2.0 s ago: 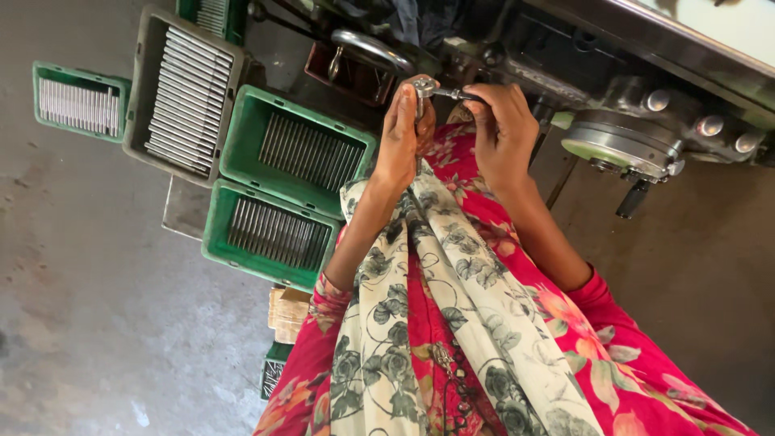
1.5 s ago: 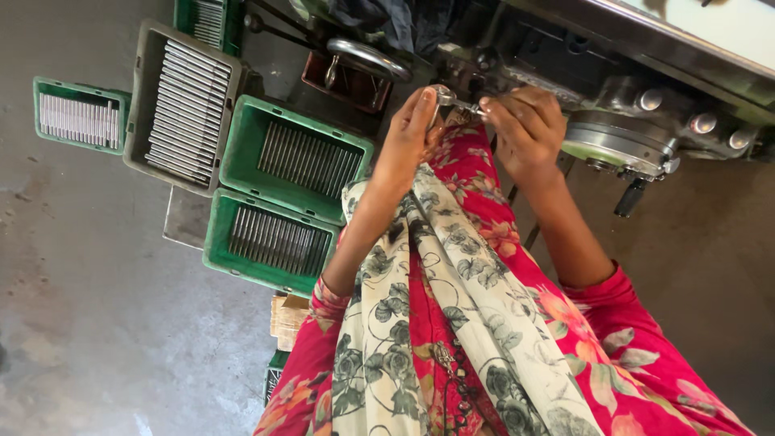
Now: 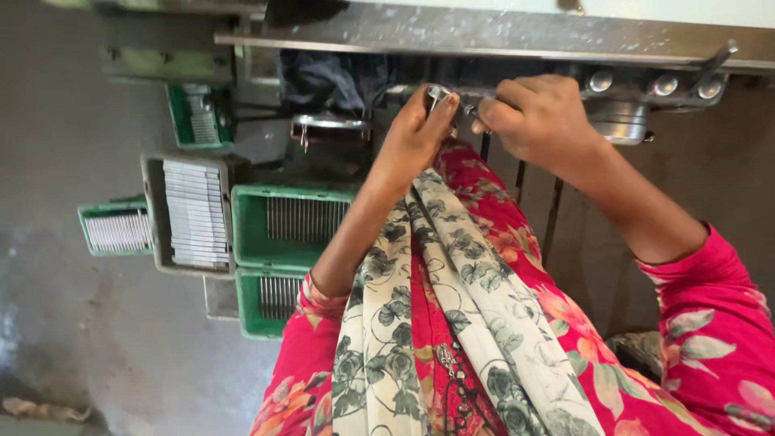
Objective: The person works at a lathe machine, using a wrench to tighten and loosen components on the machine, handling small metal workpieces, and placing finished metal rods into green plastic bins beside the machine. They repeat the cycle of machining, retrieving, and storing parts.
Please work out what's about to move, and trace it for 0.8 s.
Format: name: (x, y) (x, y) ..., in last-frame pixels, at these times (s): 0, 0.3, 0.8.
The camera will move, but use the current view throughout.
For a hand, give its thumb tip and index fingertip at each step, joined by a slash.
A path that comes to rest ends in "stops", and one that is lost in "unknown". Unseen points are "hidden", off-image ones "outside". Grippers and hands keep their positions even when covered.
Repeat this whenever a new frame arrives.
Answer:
small steel lathe dog clamp: (440, 96) (464, 35) outside
small dark-handled socket wrench: (473, 111) (509, 74) outside
steel rod workpiece: (430, 109) (452, 62) outside
left hand: (447, 94)/(452, 109) (485, 58)/(474, 49) outside
right hand: (471, 124)/(488, 110) (501, 86)/(530, 59) outside

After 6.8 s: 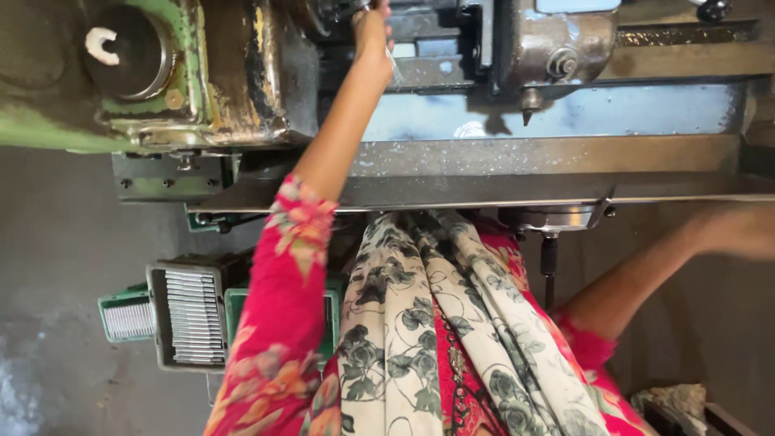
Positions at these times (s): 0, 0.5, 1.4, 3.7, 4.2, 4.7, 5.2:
small steel lathe dog clamp: (366, 5) (189, 221) (305, 237) hidden hidden (289, 336) (362, 227)
small dark-handled socket wrench: hidden hidden (348, 219) (498, 216) (471, 218) (416, 243) (383, 214)
steel rod workpiece: (390, 58) (202, 225) (306, 239) hidden hidden hidden hidden
left hand: outside (212, 201)/(205, 208) (322, 213)/(315, 236) unknown
right hand: (774, 177)/outside (527, 148)/(530, 133) (354, 209)/(346, 222) (496, 219)/(502, 210) (468, 223)/(472, 216) (418, 242)/(419, 237) (380, 216)/(387, 212)

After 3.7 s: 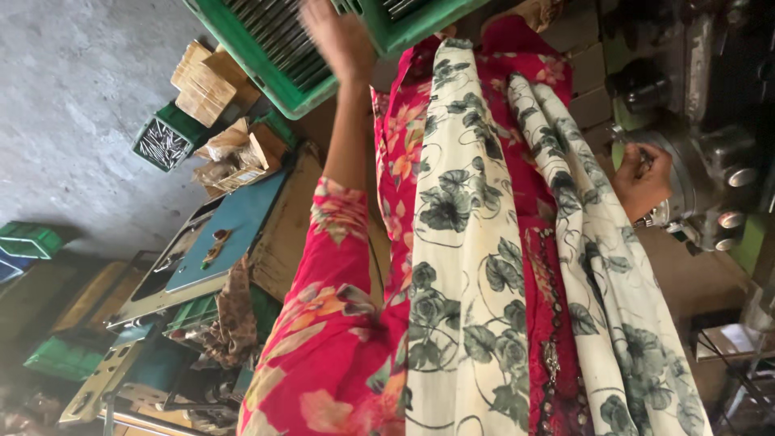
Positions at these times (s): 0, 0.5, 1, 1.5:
small steel lathe dog clamp: hidden hidden outside (678, 7)
small dark-handled socket wrench: (632, 147) (623, 121) (593, 80) (700, 31)
right hand: (629, 147)/(639, 147) (616, 120)/(625, 120) (596, 83)/(604, 79) (703, 29)/(699, 33)

